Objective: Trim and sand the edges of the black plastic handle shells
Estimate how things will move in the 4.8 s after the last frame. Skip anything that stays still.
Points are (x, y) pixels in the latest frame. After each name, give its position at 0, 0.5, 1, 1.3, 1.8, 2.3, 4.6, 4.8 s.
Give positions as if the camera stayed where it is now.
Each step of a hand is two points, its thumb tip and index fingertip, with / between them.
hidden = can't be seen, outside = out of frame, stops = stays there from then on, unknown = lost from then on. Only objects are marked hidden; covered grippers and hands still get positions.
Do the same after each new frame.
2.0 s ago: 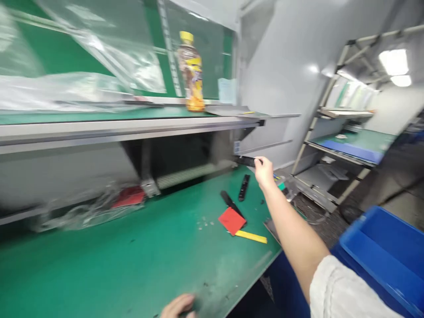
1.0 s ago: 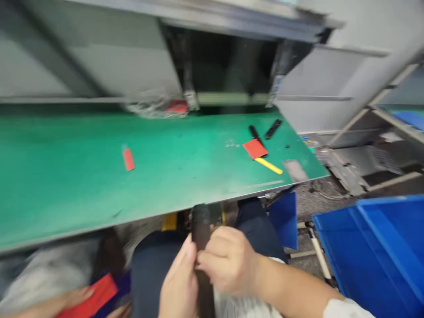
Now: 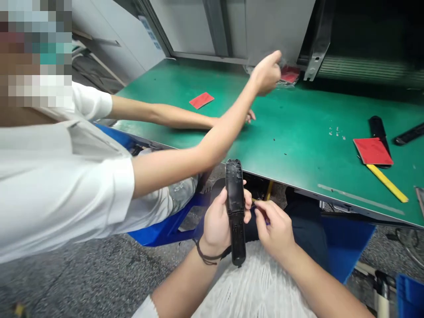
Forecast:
black plastic handle shell: (236, 212) (262, 200) (275, 206) (293, 194) (293, 202) (256, 198) (272, 219) (279, 223)
yellow utility knife: (387, 182) (387, 182) (387, 182) (387, 182) (387, 182) (387, 182) (343, 198) (341, 206)
left hand: (228, 186)/(245, 184) (259, 196)/(270, 190) (266, 208)/(279, 188) (279, 175)/(292, 165) (287, 161)/(283, 171) (249, 165)/(262, 163) (292, 188)/(286, 185) (287, 184)/(292, 183)
right hand: (260, 211)/(254, 204) (267, 222)/(265, 231) (288, 216)/(285, 222) (306, 236)/(294, 224) unknown

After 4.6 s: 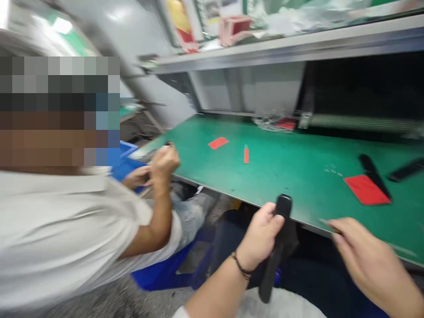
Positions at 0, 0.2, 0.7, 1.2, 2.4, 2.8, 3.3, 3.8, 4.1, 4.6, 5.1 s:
black plastic handle shell: (276, 247) (282, 253) (286, 262) (286, 264) (310, 258) (309, 252) (307, 252) (297, 239) (289, 231) (279, 226) (276, 226)
yellow utility knife: (338, 230) (339, 236) (360, 224) (357, 222) (363, 252) (355, 257) (349, 260) (341, 274) (340, 280) (343, 281) (316, 257)
left hand: (289, 218)/(287, 216) (287, 215)/(293, 214) (292, 220)/(303, 226) (294, 222)/(306, 230) (311, 210)/(312, 232) (310, 205)/(308, 224) (310, 204)/(304, 222) (297, 192)/(298, 210) (279, 192)/(289, 203) (267, 191)/(277, 198) (265, 188)/(278, 195)
right hand: (330, 235)/(324, 227) (331, 233)/(318, 231) (300, 246)/(313, 227) (299, 247)/(321, 236) (308, 278)/(319, 257) (306, 281)/(316, 262) (304, 288)/(317, 273) (294, 311)/(311, 293) (288, 303)/(308, 295) (291, 293)/(312, 303) (303, 251)/(304, 258)

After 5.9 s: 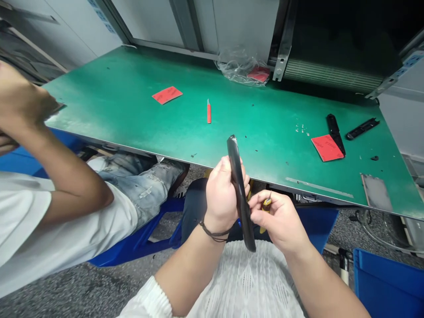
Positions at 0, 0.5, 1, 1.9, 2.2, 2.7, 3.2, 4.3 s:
black plastic handle shell: (241, 193) (224, 188) (257, 231) (253, 233) (256, 232) (261, 227) (264, 240) (257, 229)
yellow utility knife: (265, 215) (265, 225) (283, 227) (296, 222) (303, 226) (316, 231) (293, 236) (299, 225)
left hand: (228, 150)/(240, 165) (196, 157)/(210, 166) (253, 225)/(250, 230) (249, 219)/(248, 230) (251, 217)/(250, 229) (253, 210)/(256, 229) (261, 227)/(257, 233) (252, 215)/(253, 228)
right hand: (246, 211)/(251, 208) (243, 238)/(246, 225) (265, 232)/(264, 225) (256, 268)/(277, 251) (260, 262)/(275, 249) (263, 250)/(272, 232) (281, 266)/(272, 240) (277, 251)/(274, 254)

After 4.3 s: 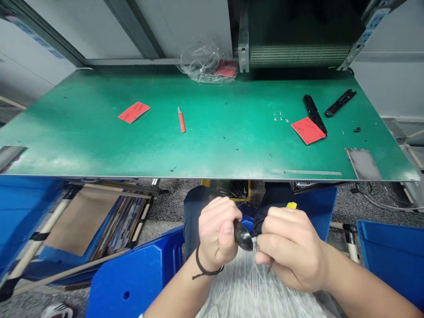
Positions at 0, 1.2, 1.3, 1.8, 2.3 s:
black plastic handle shell: (240, 233) (252, 252) (250, 251) (247, 255) (247, 254)
yellow utility knife: (281, 219) hidden hidden (298, 195) (305, 196)
left hand: (229, 221)/(238, 232) (244, 210)/(258, 216) (241, 205)/(256, 216) (247, 206)/(253, 238) (246, 203)/(255, 233)
right hand: (256, 255)/(261, 254) (274, 205)/(269, 209) (269, 208)/(266, 197) (248, 234)/(271, 215) (251, 228)/(273, 216)

